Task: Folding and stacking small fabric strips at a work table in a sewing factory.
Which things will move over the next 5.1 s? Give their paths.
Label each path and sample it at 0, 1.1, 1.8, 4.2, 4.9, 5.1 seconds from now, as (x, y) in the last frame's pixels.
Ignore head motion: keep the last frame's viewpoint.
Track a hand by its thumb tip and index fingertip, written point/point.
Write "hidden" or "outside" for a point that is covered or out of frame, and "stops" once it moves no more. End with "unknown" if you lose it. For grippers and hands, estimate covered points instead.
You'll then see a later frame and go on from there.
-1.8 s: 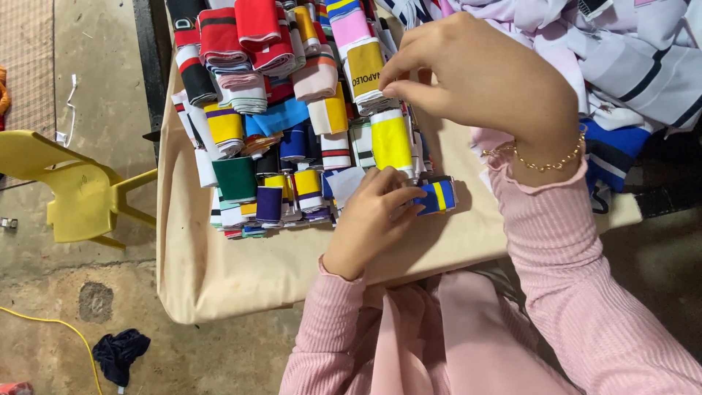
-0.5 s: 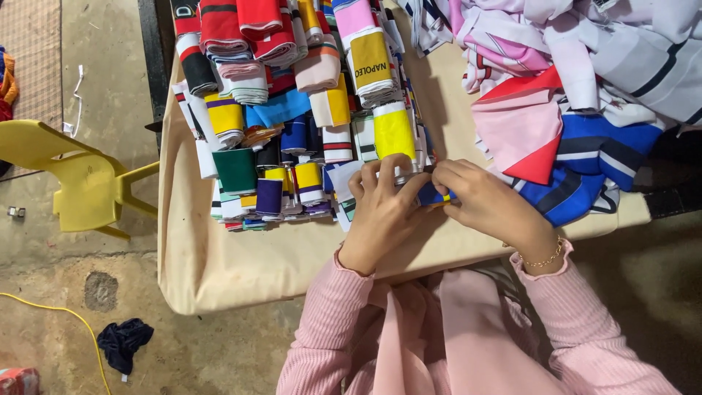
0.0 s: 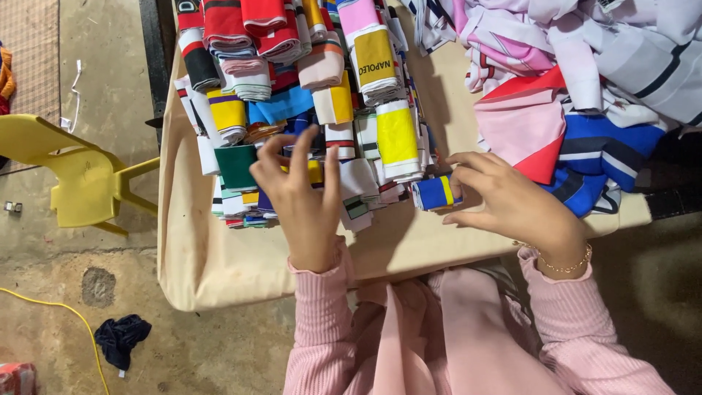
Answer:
blue fabric strip with yellow stripe: (437, 192) (437, 192) (436, 195) outside (355, 10) (360, 8)
left hand: (334, 150)/(318, 130) (339, 113)/(305, 101) (394, 162)/(387, 156) (362, 85)/(341, 55) (384, 91)/(382, 70) (385, 90)/(384, 69)
right hand: (445, 220)/(458, 196) (402, 143)/(416, 150) (442, 213)/(434, 200) outside (354, 5)/outside (395, 41)/(403, 36)

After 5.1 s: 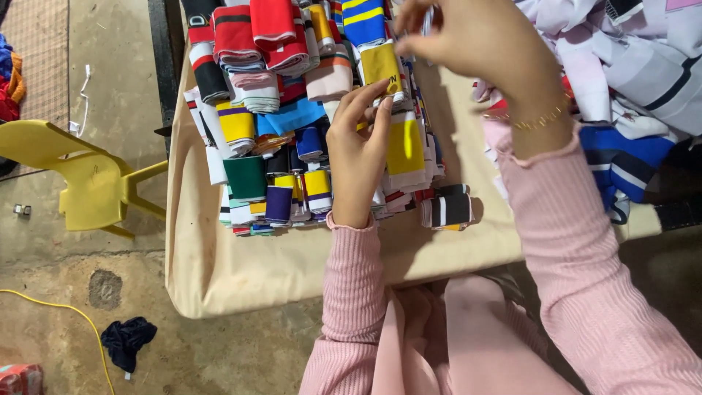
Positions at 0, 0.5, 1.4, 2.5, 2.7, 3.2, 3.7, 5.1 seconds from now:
black fabric strip with white stripes: (448, 208) (449, 213) (409, 67) (379, 72) stops
orange-yellow fabric strip with white edge: hidden (447, 225) (447, 225) (447, 225) (449, 220) (464, 200) (419, 128) (402, 132)
left hand: (389, 103)/(388, 83) (396, 108)/(393, 88) (379, 107)/(371, 79) (380, 107)/(371, 79) (380, 107)/(370, 77) (363, 107)/(366, 82) (424, 134)/(412, 116) (382, 122)/(378, 120)
right hand: (399, 55)/(407, 50) (464, 213)/(458, 200) (401, 63)/(400, 44) (419, 106)/(431, 107) (447, 216)/(446, 195) (460, 208)/(461, 189) (424, 124)/(435, 108) (444, 223)/(446, 208)

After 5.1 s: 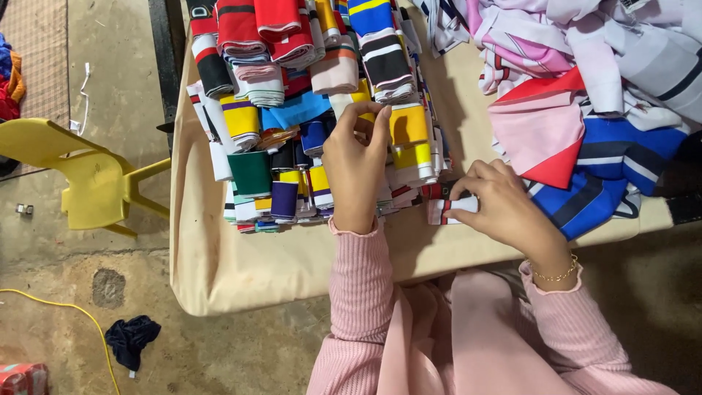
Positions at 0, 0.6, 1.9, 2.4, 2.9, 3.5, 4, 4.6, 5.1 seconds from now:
white fabric strip with red and black stripe: (452, 210) (426, 125) (406, 128) hidden hidden hidden hidden hidden hidden
black and red lettered fabric strip: hidden (453, 201) (452, 197) (472, 133) (421, 120) (427, 118) (421, 125) (405, 129) (406, 124)
left hand: (387, 114)/(383, 111) (428, 134)/(419, 114) (396, 118)/(380, 125) (427, 129)/(421, 123) (428, 125)/(419, 103) (435, 129)/(429, 111) (422, 129)/(415, 112) (393, 123)/(381, 117) (399, 118)/(389, 113)
right hand: (449, 216)/(450, 201) (427, 128)/(448, 108) (455, 203)/(459, 184) (473, 142)/(480, 122) (430, 127)/(438, 100) (433, 118)/(433, 100) (435, 118)/(438, 94) (421, 126)/(425, 101) (418, 118)/(419, 110)

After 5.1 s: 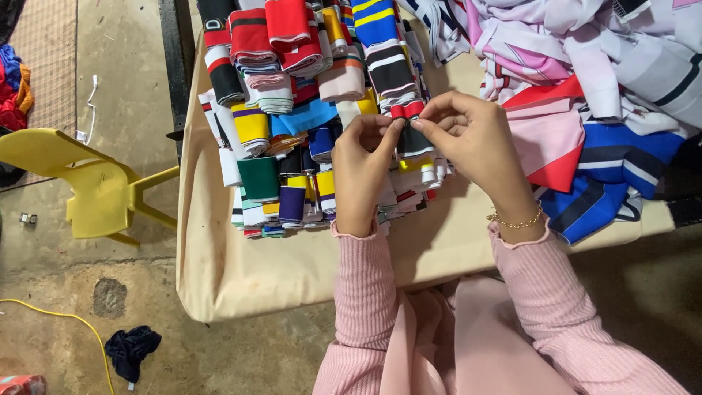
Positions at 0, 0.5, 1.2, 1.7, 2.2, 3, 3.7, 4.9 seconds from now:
plain red fabric strip: (287, 21) (287, 21) (287, 21) (287, 21) (288, 19) (333, 32) (380, 80) (412, 120)
left hand: (404, 124)/(394, 119) (401, 128)/(393, 123) (396, 118)/(389, 136) (397, 117)/(388, 139) (397, 118)/(388, 139) (370, 109)/(374, 131) (364, 110)/(367, 96) (399, 121)/(380, 95)
right hand: (422, 125)/(423, 117) (425, 120)/(422, 114) (362, 66)/(367, 66) (364, 72)/(346, 72) (313, 34)/(304, 13) (357, 1)/outside (380, 77)/(348, 44) (419, 110)/(396, 86)

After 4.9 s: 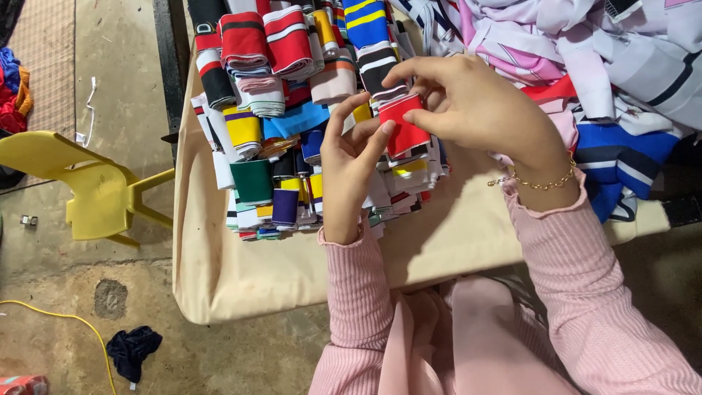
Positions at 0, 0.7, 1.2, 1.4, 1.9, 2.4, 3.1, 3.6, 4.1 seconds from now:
plain red fabric strip: (403, 124) (405, 130) (401, 129) (401, 131) (392, 137) stops
left hand: (389, 125)/(371, 99) (387, 126)/(392, 121) (397, 127)/(393, 121) (389, 123)/(393, 120) (377, 118)/(378, 113) (332, 114)/(326, 98) (363, 121)/(360, 115) (238, 171)/(255, 167) (362, 112)/(372, 128)
right hand: (410, 114)/(387, 90) (408, 118)/(410, 117) (404, 135)/(410, 124) (399, 119)/(411, 115) (384, 100)/(366, 75) (377, 81)/(370, 62) (389, 90)/(375, 79) (385, 90)/(374, 84) (355, 70)/(351, 74)

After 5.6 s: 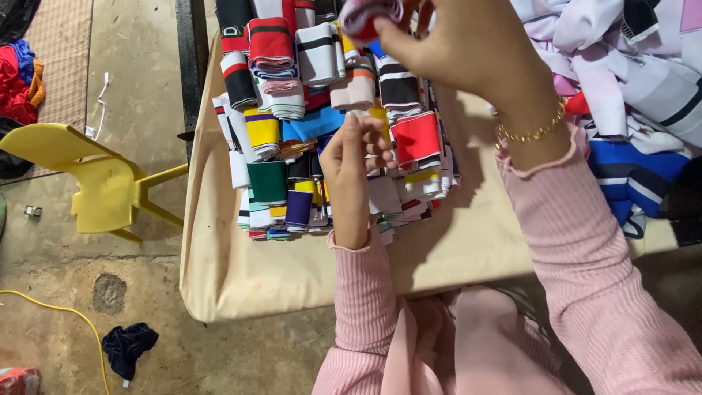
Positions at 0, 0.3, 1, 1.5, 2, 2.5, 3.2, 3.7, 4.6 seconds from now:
red fabric strip with white and black stripes: (371, 18) (368, 116) (383, 128) (401, 100) (389, 120) (338, 128) (374, 154) (380, 154) (380, 154)
left hand: (351, 122)/(385, 126) (334, 121)/(368, 111) (369, 125)/(374, 109) (349, 119)/(341, 106) (377, 130)/(372, 108) (337, 131)/(305, 112) (372, 152)/(346, 136) (364, 135)/(362, 135) (342, 71)/(305, 51)
right hand: (377, 27)/(403, 6) (384, 119)/(365, 118) (393, 122)/(385, 106) (414, 92)/(404, 87) (374, 116)/(363, 83) (387, 74)/(375, 48) (419, 53)/(412, 39) (426, 82)/(412, 64) (426, 85)/(412, 63)

